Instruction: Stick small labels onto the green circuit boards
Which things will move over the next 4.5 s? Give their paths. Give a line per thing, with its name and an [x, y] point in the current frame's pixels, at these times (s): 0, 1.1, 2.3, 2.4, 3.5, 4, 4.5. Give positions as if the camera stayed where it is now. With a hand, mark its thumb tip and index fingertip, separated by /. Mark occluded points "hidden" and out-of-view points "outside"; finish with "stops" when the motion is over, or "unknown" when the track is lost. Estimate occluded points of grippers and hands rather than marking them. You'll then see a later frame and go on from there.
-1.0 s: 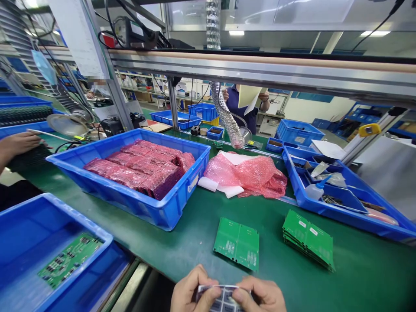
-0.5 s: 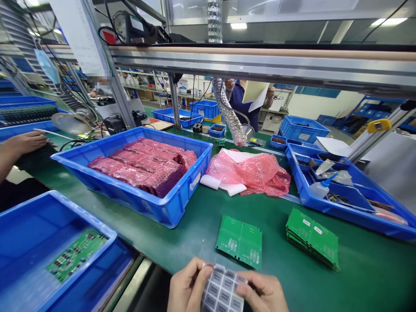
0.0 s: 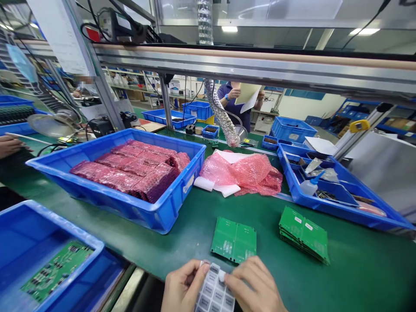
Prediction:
sheet of small labels: [215, 291] [214, 281] [232, 289] [234, 289] [218, 281] [228, 282] [229, 282]
green circuit board: [235, 239] [235, 239] [295, 223] [305, 229] stops
right hand: [231, 283]/[225, 285] [242, 230]/[239, 225] [289, 232]/[290, 211] [269, 240]/[265, 225] [218, 256]/[216, 260] [231, 226]/[231, 232] [233, 226]/[232, 222]

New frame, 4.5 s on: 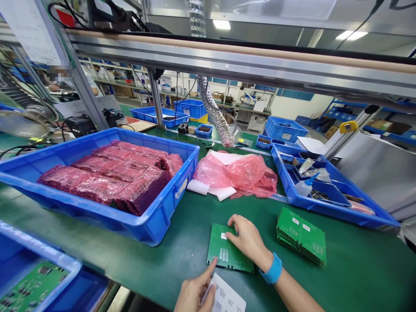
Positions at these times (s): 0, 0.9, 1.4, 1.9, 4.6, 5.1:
green circuit board: [230, 248] [230, 248] [228, 246] [299, 229] hidden hidden
right hand: [230, 233]/[230, 229] [237, 235]/[235, 232] [232, 279]/[226, 226] [285, 244]/[283, 222] [225, 265]/[223, 261] [227, 225]/[223, 227]

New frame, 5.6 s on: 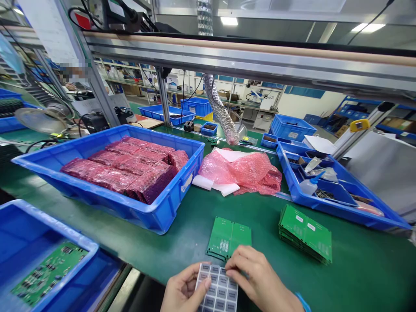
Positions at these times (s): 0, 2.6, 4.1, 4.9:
right hand: [226, 271]/[225, 277] [262, 245]/[257, 230] [236, 229]/[234, 225] [230, 245]/[226, 222]

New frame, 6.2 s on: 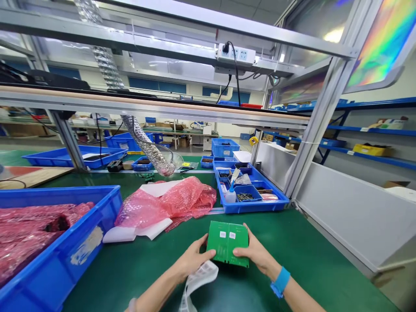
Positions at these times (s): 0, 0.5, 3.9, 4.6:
sheet of small labels: [198, 279] outside hidden hidden
stack of green circuit boards: [228, 244] [235, 271] hidden outside
left hand: [219, 251]/[217, 238] [225, 304]/[218, 245] unknown
right hand: [233, 251]/[238, 223] [253, 296]/[252, 237] unknown

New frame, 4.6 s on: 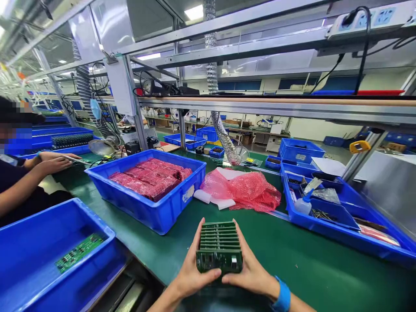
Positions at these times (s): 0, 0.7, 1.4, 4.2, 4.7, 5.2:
stack of green circuit boards: [219, 247] [220, 257] [220, 251] [67, 235] stops
pink bubble-wrapped pack of boards: hidden [184, 172] [184, 172] hidden [171, 226] [227, 244]
left hand: [219, 271]/[203, 220] [219, 283]/[202, 233] [222, 277]/[204, 231] unknown
right hand: [225, 287]/[235, 223] [228, 299]/[238, 234] [241, 268]/[235, 225] unknown

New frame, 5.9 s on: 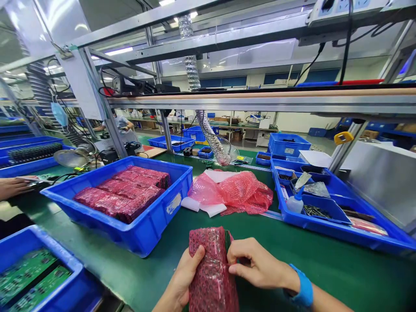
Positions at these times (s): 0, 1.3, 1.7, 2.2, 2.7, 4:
pink bubble-wrapped pack of boards: [212, 270] [190, 270] [194, 275] [179, 274] [192, 278] [178, 260]
green circuit board: hidden [201, 259] [209, 257] [224, 246] hidden hidden
green circuit board: hidden hidden hidden [183, 259] [200, 251] [246, 254]
left hand: [206, 246]/[208, 244] [176, 248]/[194, 248] [179, 254]/[205, 248] [162, 261]/[185, 240] [175, 268]/[195, 260] [154, 259]/[169, 246]
right hand: [229, 271]/[238, 274] [237, 215]/[242, 220] [198, 270]/[202, 254] [229, 236]/[221, 233] [205, 258]/[198, 241] [252, 255]/[251, 256]

